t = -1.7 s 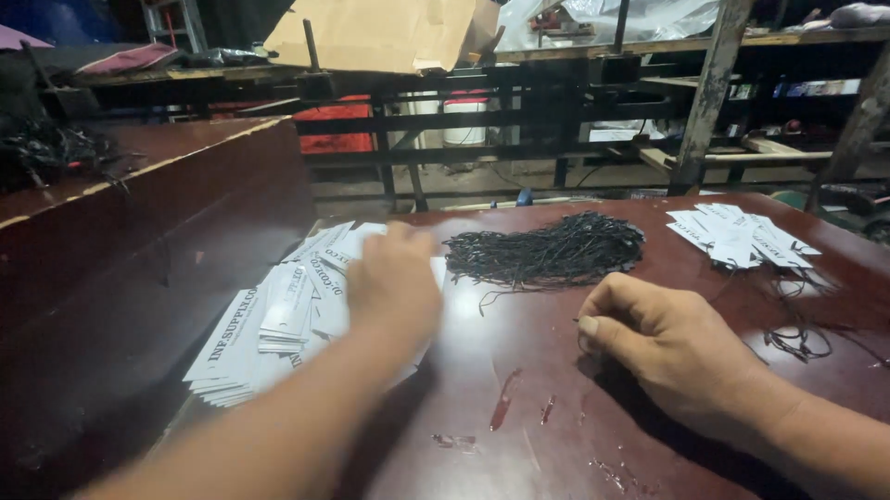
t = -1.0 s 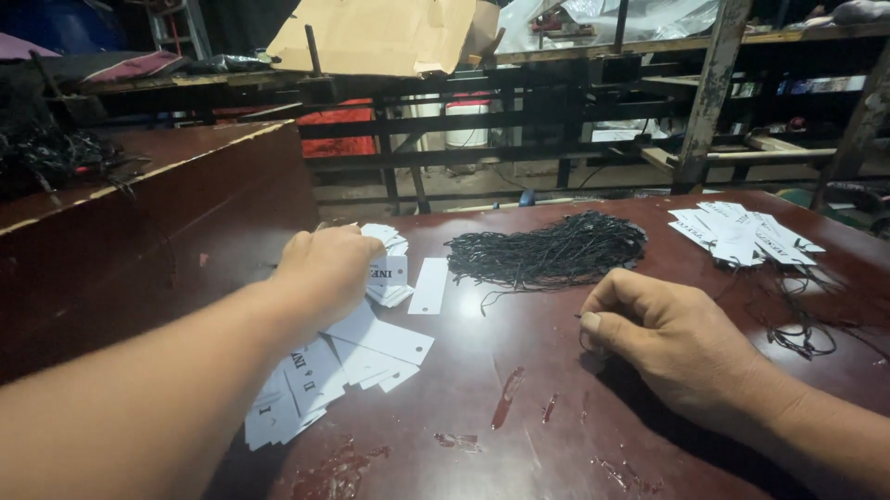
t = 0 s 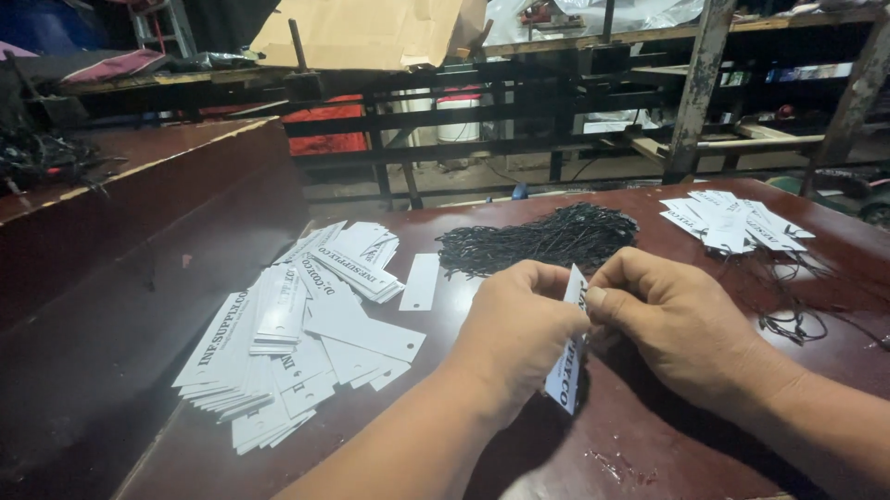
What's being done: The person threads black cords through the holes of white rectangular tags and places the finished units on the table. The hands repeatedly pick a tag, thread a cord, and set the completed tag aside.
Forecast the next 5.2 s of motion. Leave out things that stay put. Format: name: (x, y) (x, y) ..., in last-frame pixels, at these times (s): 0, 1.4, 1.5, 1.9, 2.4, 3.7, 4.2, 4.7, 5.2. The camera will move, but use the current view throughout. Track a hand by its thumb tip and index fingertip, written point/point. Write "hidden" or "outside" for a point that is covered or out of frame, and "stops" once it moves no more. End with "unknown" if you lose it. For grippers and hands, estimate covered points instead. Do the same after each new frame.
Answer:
white printed tag: (569, 347) (563, 391) (559, 385) (546, 353) (558, 363) (580, 386) (607, 349) (661, 295) (797, 268)
thin black cord: (590, 311) hidden hidden (587, 325) (578, 323) hidden (560, 292) (577, 265) (639, 304)
left hand: (581, 329)/(589, 296) (589, 306)/(579, 325) (580, 308)/(579, 327) (545, 287)/(559, 296) (568, 302)/(571, 303) (558, 303)/(558, 324) (519, 283)/(532, 303) (436, 276)/(455, 272) (521, 295)/(528, 318)
right hand: (589, 297)/(591, 313) (581, 323)/(598, 345) (591, 320)/(595, 344) (590, 306)/(597, 328) (585, 313)/(589, 337) (579, 308)/(590, 342) (593, 293)/(600, 315) (672, 257)/(673, 227) (780, 252)/(746, 265)

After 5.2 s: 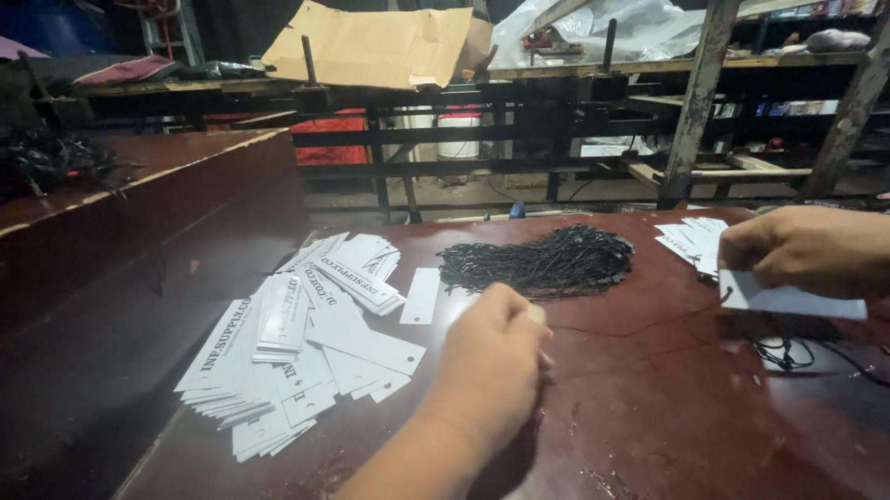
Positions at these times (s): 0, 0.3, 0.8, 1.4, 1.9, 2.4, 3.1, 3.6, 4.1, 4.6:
white printed tag: (790, 296) (762, 263) hidden hidden hidden hidden hidden hidden hidden hidden
thin black cord: (640, 325) (765, 300) hidden hidden hidden hidden hidden hidden hidden hidden
thin black cord: hidden hidden hidden hidden hidden hidden (572, 296) (572, 294) (583, 296) (598, 297)
left hand: (528, 312)/(534, 335) (568, 335)/(559, 358) (559, 326)/(547, 350) (550, 324)/(541, 350) (553, 325)/(544, 353) (553, 324)/(544, 350) (553, 323)/(545, 349) (552, 323)/(544, 350) (575, 336)/(564, 268) (529, 302)/(538, 313)
right hand: (774, 281)/(742, 291) (762, 231)/(747, 254) (654, 285)/(641, 262) (609, 280)/(608, 278) (611, 280)/(617, 290) (622, 281)/(624, 275) (630, 279)/(626, 264) (635, 291)/(648, 299) (612, 330)/(621, 319) (661, 298)/(660, 309)

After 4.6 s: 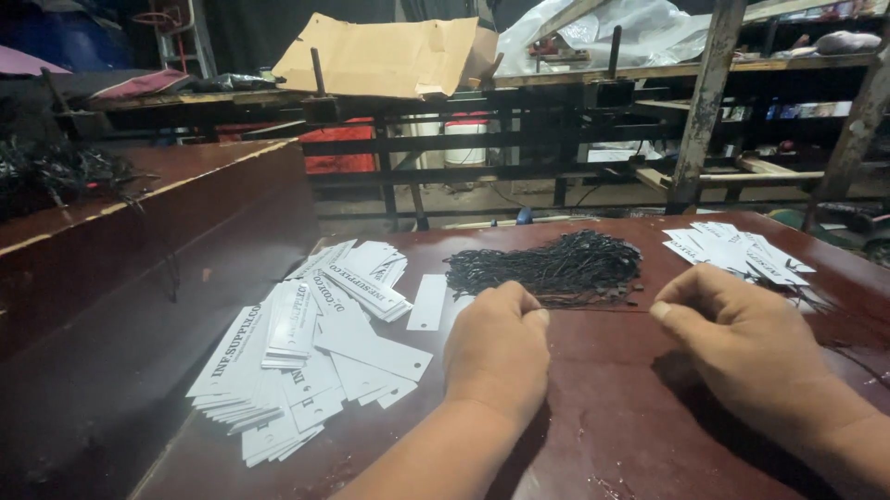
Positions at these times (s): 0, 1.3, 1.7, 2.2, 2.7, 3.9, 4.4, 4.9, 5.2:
white printed tag: (367, 289) (367, 289) (367, 289) (368, 294) (369, 299) (357, 293) (346, 245) (470, 319) (579, 392)
thin black cord: (598, 308) (592, 356) (589, 365) (588, 360) (586, 361) (585, 362) (585, 362) (588, 361) (607, 345)
left hand: (529, 313)/(538, 325) (585, 340)/(582, 329) (588, 338)/(581, 304) (406, 299)/(410, 281) (351, 275)/(370, 292) (367, 284)/(355, 288) (343, 234)/(347, 242) (456, 288)/(479, 275) (572, 343)/(587, 337)
right hand: (662, 309)/(661, 320) (594, 361)/(585, 338) (590, 379)/(578, 383) (596, 341)/(602, 363) (595, 340)/(600, 362) (593, 340)/(595, 361) (593, 341)/(594, 361) (597, 336)/(600, 356) (612, 329)/(610, 344)

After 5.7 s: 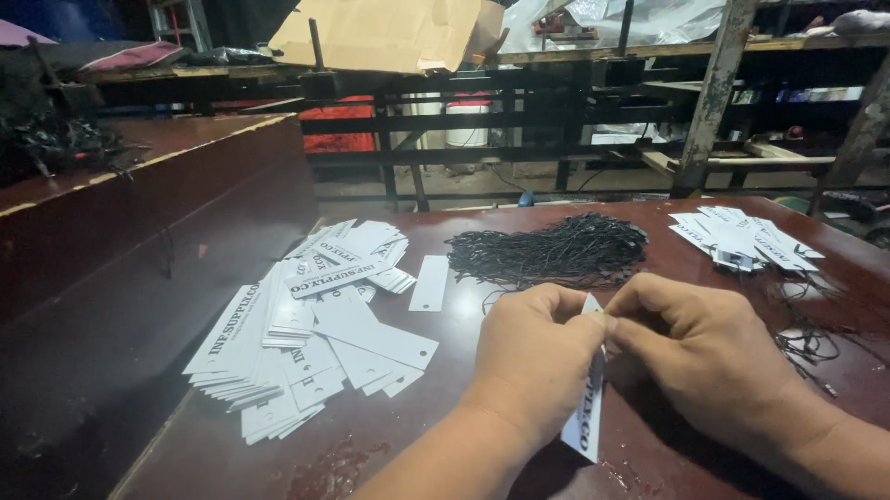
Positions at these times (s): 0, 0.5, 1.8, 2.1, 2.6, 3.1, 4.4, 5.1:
white printed tag: (590, 382) (606, 387) (670, 381) (656, 390) (685, 338) (672, 335) hidden hidden
thin black cord: (609, 337) hidden (615, 391) (562, 308) (576, 285) (563, 306) hidden hidden
left hand: (603, 322)/(607, 327) (597, 308)/(603, 336) (585, 316)/(577, 332) (530, 284)/(538, 300) (454, 270)/(478, 269) (468, 267)/(468, 274) (540, 301)/(537, 321) (540, 307)/(537, 326)
right hand: (610, 327)/(609, 341) (609, 319)/(611, 340) (642, 315)/(596, 354) (618, 337)/(593, 335) (670, 286)/(675, 255) (676, 319)/(671, 267) (759, 231)/(716, 225) (632, 282)/(647, 291)

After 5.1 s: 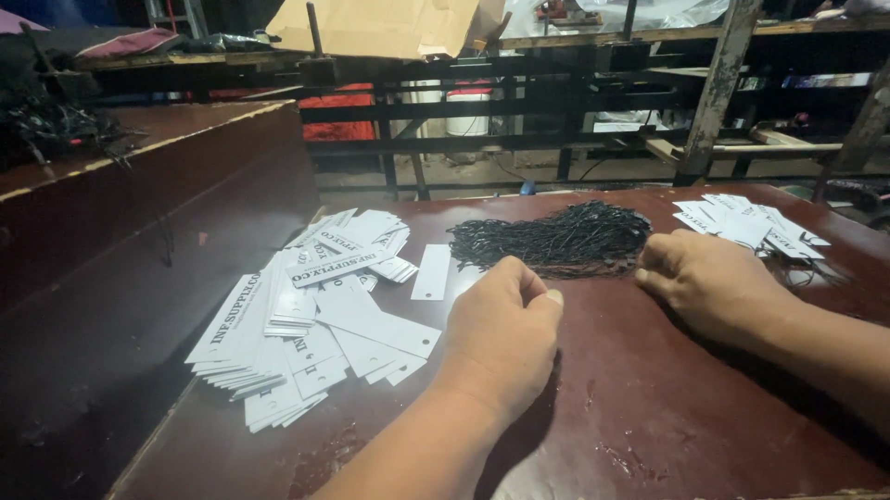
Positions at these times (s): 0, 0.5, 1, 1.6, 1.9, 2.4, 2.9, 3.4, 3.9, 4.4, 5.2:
white printed tag: (341, 267) (341, 267) (341, 267) (341, 267) (341, 267) (341, 267) (351, 255) (404, 258) (489, 275) (508, 285) (591, 321)
thin black cord: (612, 274) (599, 299) (631, 258) (600, 309) (590, 328) (649, 301) (640, 306) (641, 307) (636, 305) (635, 314) (616, 305)
left hand: (545, 296)/(542, 316) (580, 304)/(585, 304) (502, 265)/(507, 275) (590, 302)/(598, 279) (591, 296)/(590, 275) (504, 271)/(507, 266) (323, 270)/(326, 258) (380, 271)/(394, 264) (479, 273)/(485, 241) (510, 275)/(492, 281) (593, 319)/(616, 292)
right hand: (636, 272)/(651, 282) (611, 312)/(616, 310) (744, 252)/(739, 260) (620, 320)/(609, 300) (593, 326)/(590, 330) (651, 267)/(654, 288) (641, 269)/(646, 288) (642, 269)/(649, 288) (634, 277)/(641, 295) (631, 282)/(641, 298) (626, 288)/(621, 304)

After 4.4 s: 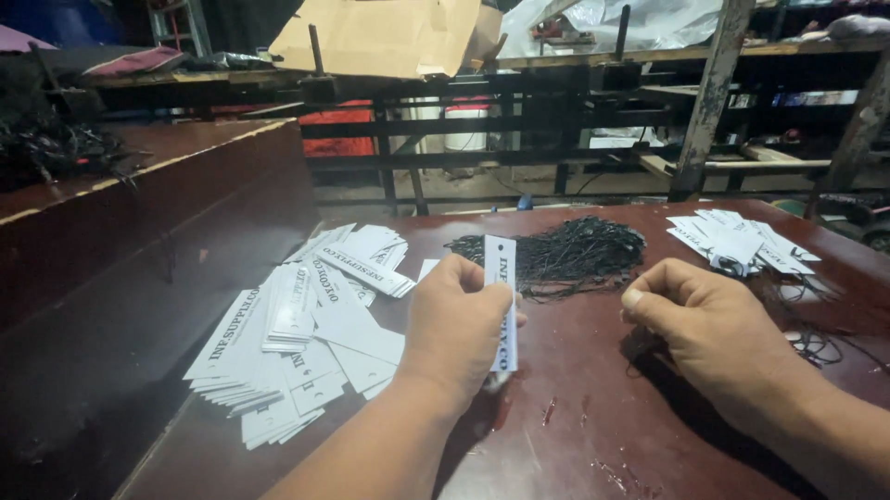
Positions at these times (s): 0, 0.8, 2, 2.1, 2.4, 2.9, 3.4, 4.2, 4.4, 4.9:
white printed tag: (501, 304) (582, 339) (591, 368) stops
thin black cord: (627, 331) (608, 322) hidden hidden hidden hidden hidden hidden hidden hidden
left hand: (504, 293)/(486, 298) (585, 337)/(607, 309) (603, 341)/(621, 316) (604, 339)/(621, 319) (602, 340)/(618, 322) stops
right hand: (623, 299)/(633, 315) (617, 305)/(613, 321) (613, 310)/(613, 331) stops

